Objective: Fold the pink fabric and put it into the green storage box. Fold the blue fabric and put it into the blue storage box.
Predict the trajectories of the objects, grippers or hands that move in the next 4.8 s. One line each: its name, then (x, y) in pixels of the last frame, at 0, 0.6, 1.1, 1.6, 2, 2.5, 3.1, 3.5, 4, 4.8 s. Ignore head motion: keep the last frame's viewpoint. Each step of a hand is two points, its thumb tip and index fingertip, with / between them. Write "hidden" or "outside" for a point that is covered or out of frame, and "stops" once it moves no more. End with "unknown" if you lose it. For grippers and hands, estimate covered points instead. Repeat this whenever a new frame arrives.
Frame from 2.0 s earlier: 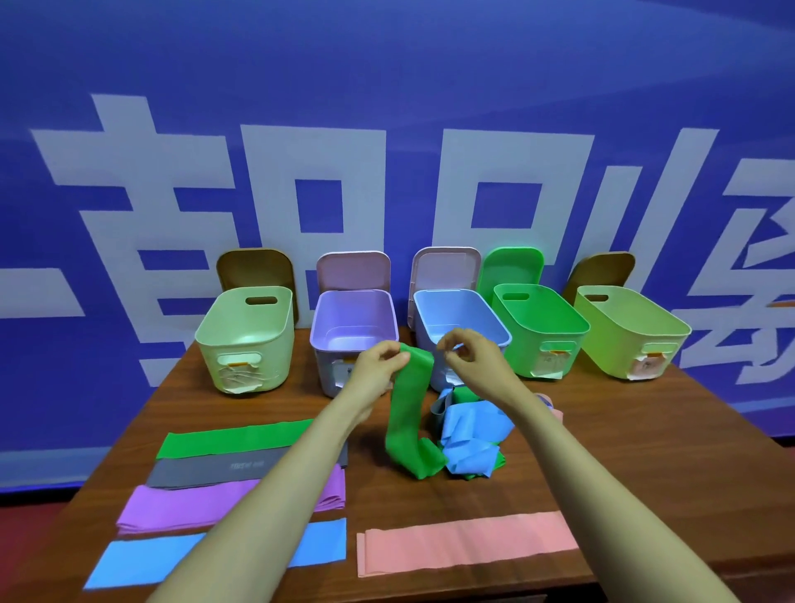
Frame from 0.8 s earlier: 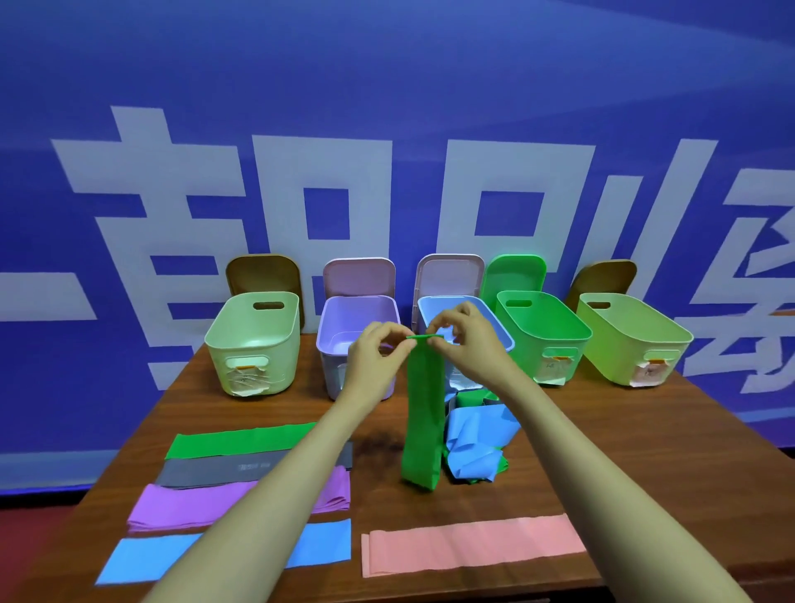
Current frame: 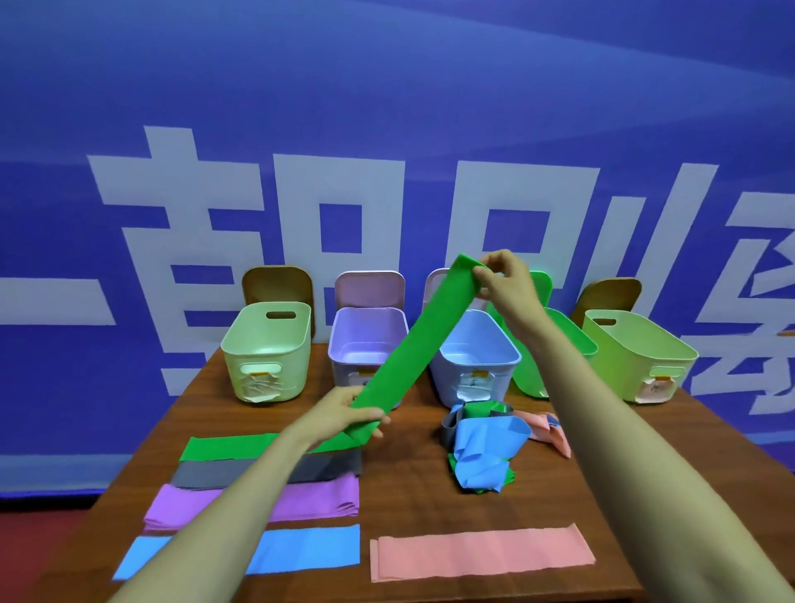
green fabric band: (416, 348) (313, 450) (274, 438) (274, 442) (281, 440) (266, 444) stops
blue fabric band: (487, 451) (487, 451) (487, 451) (487, 451) (487, 451) (487, 451) (484, 455) (484, 413) (467, 378) (432, 406)
left hand: (391, 415)/(389, 406) (247, 454)/(221, 445) (203, 434)/(194, 442) (203, 446)/(186, 437) (217, 441)/(214, 438) (429, 447)/(423, 434) (468, 449)/(464, 444) (470, 405)/(457, 397) (425, 375)/(419, 373) (439, 336)/(439, 330)
right hand: (477, 269)/(478, 268) (419, 436)/(410, 430) (353, 435)/(349, 434) (350, 439)/(352, 437) (349, 431)/(349, 426) (473, 450)/(474, 437) (508, 444)/(510, 438) (500, 396)/(506, 390) (493, 313)/(486, 310) (480, 342)/(456, 332)

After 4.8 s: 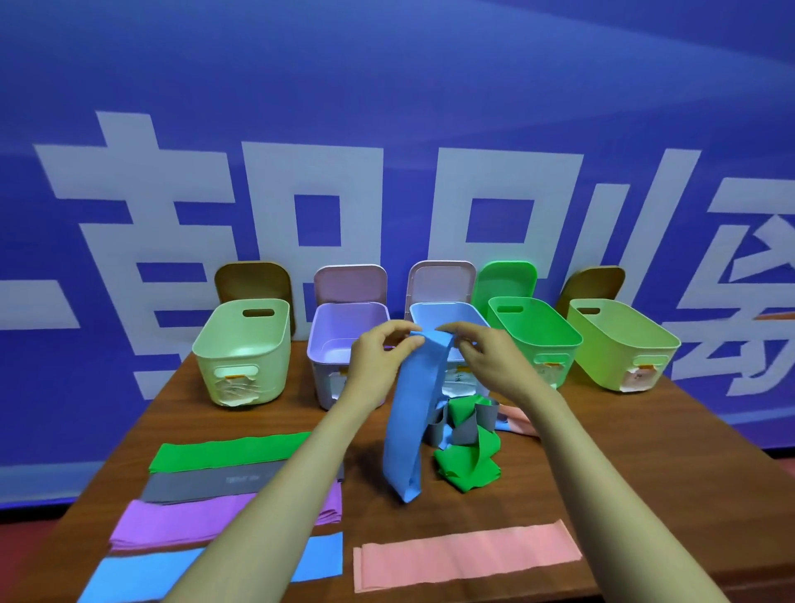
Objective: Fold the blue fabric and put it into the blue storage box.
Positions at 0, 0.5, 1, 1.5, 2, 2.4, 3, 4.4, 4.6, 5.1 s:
blue fabric band: (414, 410) (421, 396) (408, 360) (345, 440) (237, 550) (221, 569) (228, 567) (171, 576) stops
green fabric band: (470, 435) (470, 435) (470, 435) (470, 435) (470, 435) (470, 435) (470, 435) (470, 435) (472, 437) (460, 409)
gray fabric band: (462, 428) (462, 428) (462, 428) (462, 428) (462, 428) (462, 428) (462, 428) (462, 428) (462, 431) (442, 371)
left hand: (420, 335)/(421, 329) (438, 345)/(420, 317) (383, 429)/(382, 410) (273, 461)/(258, 459) (135, 548)/(116, 562) (113, 577)/(89, 599) (118, 589)/(100, 575) (464, 466)/(460, 444) (457, 458)/(452, 454) (456, 394)/(440, 385)
right hand: (463, 340)/(438, 330) (429, 324)/(422, 325) (452, 281)/(443, 278) (430, 411)/(427, 382) (342, 536)/(333, 506) (322, 556)/(319, 522) (336, 580)/(331, 548) (488, 431)/(485, 401) (486, 424)/(483, 413) (472, 364)/(471, 363)

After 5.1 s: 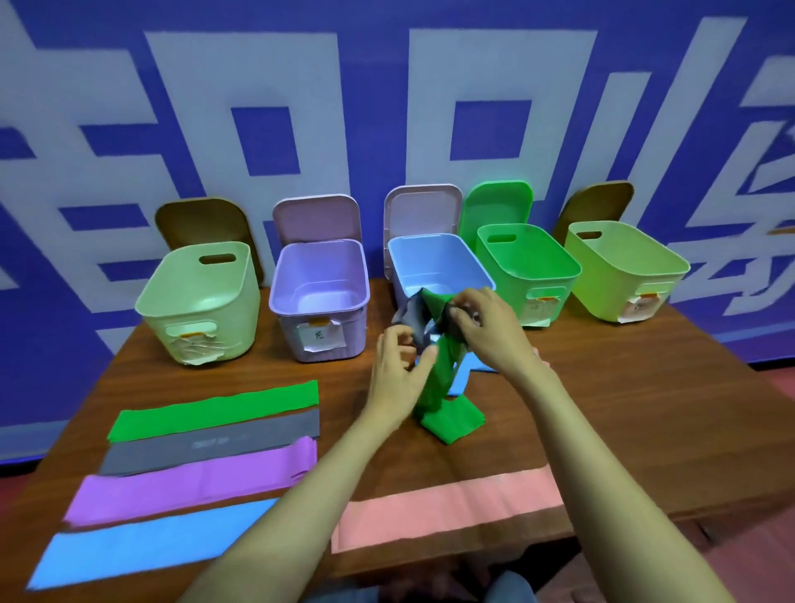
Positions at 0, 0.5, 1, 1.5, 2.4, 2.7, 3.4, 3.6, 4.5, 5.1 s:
green fabric band: (440, 361) (413, 343) (390, 355) (401, 353) (395, 334) (404, 301) (416, 315) (418, 356) (378, 344) (401, 305)
gray fabric band: (420, 318) (401, 300) (397, 318) (407, 314) (424, 378) (436, 399) stops
left hand: (434, 345)/(417, 334) (343, 289)/(344, 291) (334, 319)/(338, 323) (353, 282)/(364, 287) (384, 267)/(392, 265) (387, 222)/(398, 216) (358, 322)/(351, 311) (354, 300)/(355, 304) (396, 267)/(391, 230) (406, 318)/(390, 292)
right hand: (453, 309)/(452, 308) (455, 285)/(448, 286) (477, 278)/(470, 279) (462, 303)/(460, 305) (466, 323)/(443, 306) (434, 272)/(431, 276) (465, 246)/(468, 258) (444, 288)/(468, 313) (409, 256)/(409, 253) (422, 181)/(416, 185)

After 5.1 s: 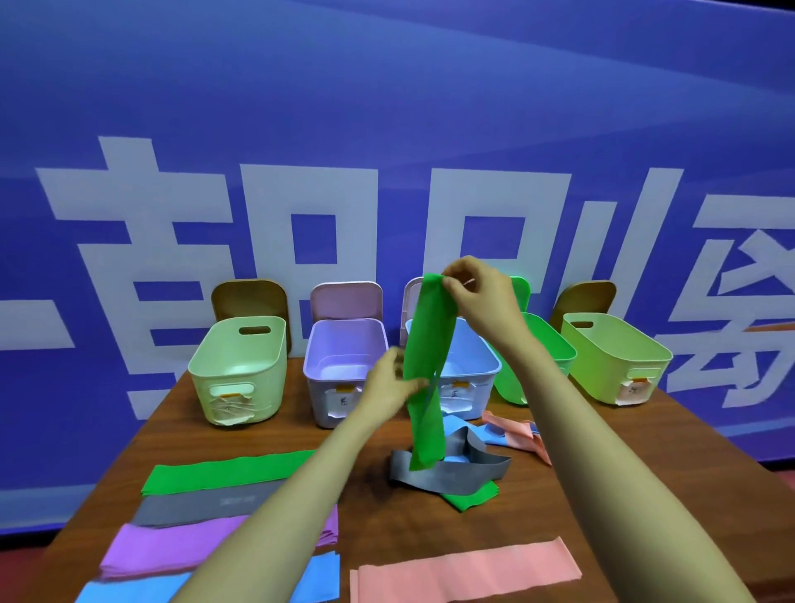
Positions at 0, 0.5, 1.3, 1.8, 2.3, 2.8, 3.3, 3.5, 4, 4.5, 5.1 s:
green fabric band: (427, 370) (424, 367) (418, 393) (398, 386) (314, 444) (244, 456) (243, 466) (243, 470) (248, 467) (249, 466) (238, 468)
left hand: (429, 383)/(415, 361) (401, 394)/(415, 395) (428, 330)/(407, 302) (372, 447)/(373, 424) (250, 466)/(243, 456) (164, 455)/(144, 447) (163, 468)/(147, 459) (164, 476)/(148, 463) (163, 472)/(143, 464) (199, 462)/(201, 454) (428, 477)/(424, 450)
right hand: (447, 277)/(443, 279) (467, 305)/(462, 304) (414, 307)/(411, 307) (441, 298)/(439, 299) (415, 413)/(401, 404) (329, 449)/(327, 446) (327, 459)/(326, 457) (328, 459)/(326, 457) (326, 457)/(329, 454) (327, 454)/(326, 446) (473, 471)/(473, 440)

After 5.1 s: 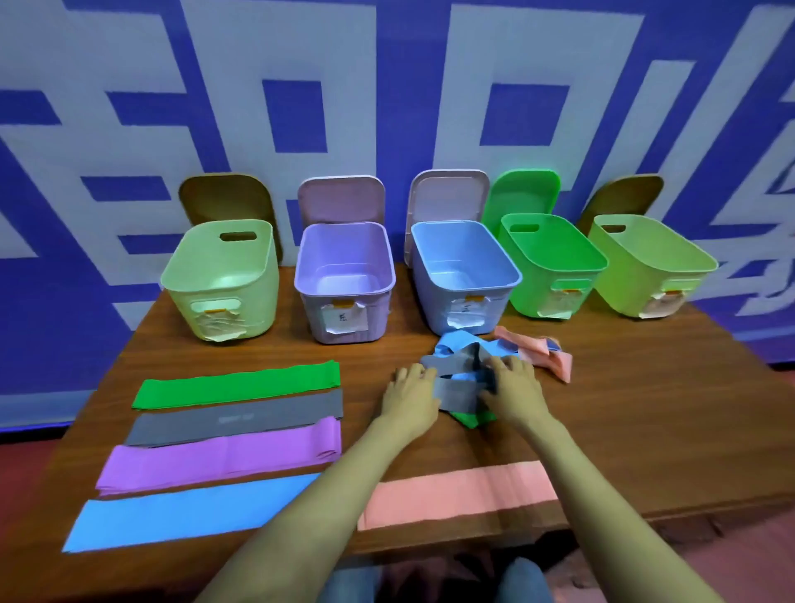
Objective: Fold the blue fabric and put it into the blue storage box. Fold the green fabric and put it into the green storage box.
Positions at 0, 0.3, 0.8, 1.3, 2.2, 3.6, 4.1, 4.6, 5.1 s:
gray fabric band: (457, 383) (467, 383) (467, 346) (446, 288) (379, 322) (245, 417) (250, 416) (230, 417) (230, 417)
left hand: (437, 396)/(432, 368) (437, 397)/(433, 384) (451, 387)/(423, 381) (449, 237)/(411, 184) (316, 380)/(315, 367) (153, 416)/(137, 406) (146, 418)/(156, 411) (340, 399)/(335, 385) (447, 380)/(439, 362)
right hand: (484, 390)/(486, 359) (498, 403)/(507, 390) (520, 308)/(512, 288) (456, 202)/(442, 193) (467, 251)/(467, 241) (330, 400)/(326, 402) (329, 391)/(334, 389) (407, 383)/(406, 360) (508, 388)/(512, 357)

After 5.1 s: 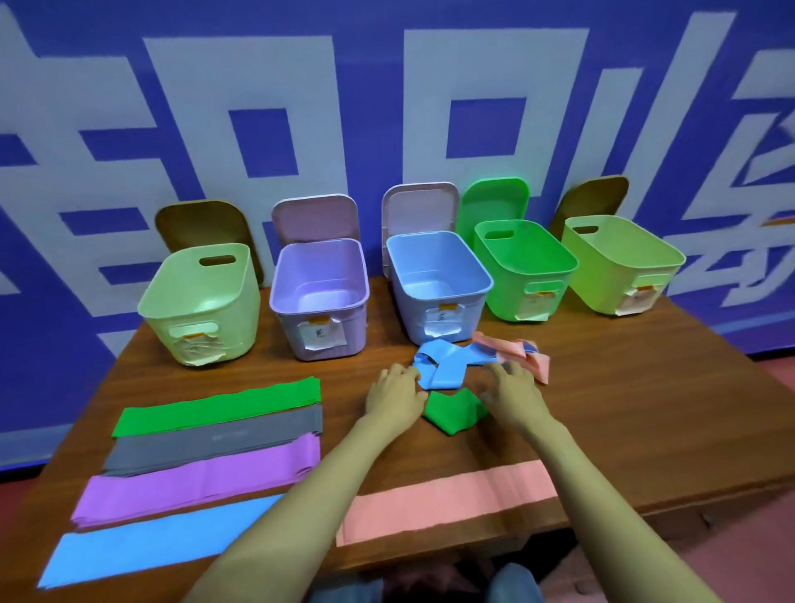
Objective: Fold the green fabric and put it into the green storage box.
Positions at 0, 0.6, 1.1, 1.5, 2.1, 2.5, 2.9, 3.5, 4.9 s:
pink fabric band: (515, 354) (508, 350) (445, 331) (403, 321) (395, 330) (410, 349) (395, 333) (405, 371) (414, 376)
blue fabric band: (447, 363) (447, 361) (422, 388) (381, 401) (365, 377) (355, 396) (376, 382) (361, 384) (369, 386)
left hand: (423, 389)/(416, 371) (442, 372)/(437, 370) (411, 384)/(409, 345) (397, 309)/(398, 319) (377, 302)/(377, 302) (381, 323)/(377, 323) (376, 314)/(371, 315) (369, 316)/(369, 309) (365, 321)/(356, 323)
right hand: (484, 393)/(487, 362) (524, 370)/(521, 361) (453, 315)/(453, 319) (402, 308)/(407, 293) (412, 301)/(406, 281) (426, 291)/(422, 295) (421, 301)/(417, 290) (396, 312)/(403, 319) (402, 327)/(403, 328)

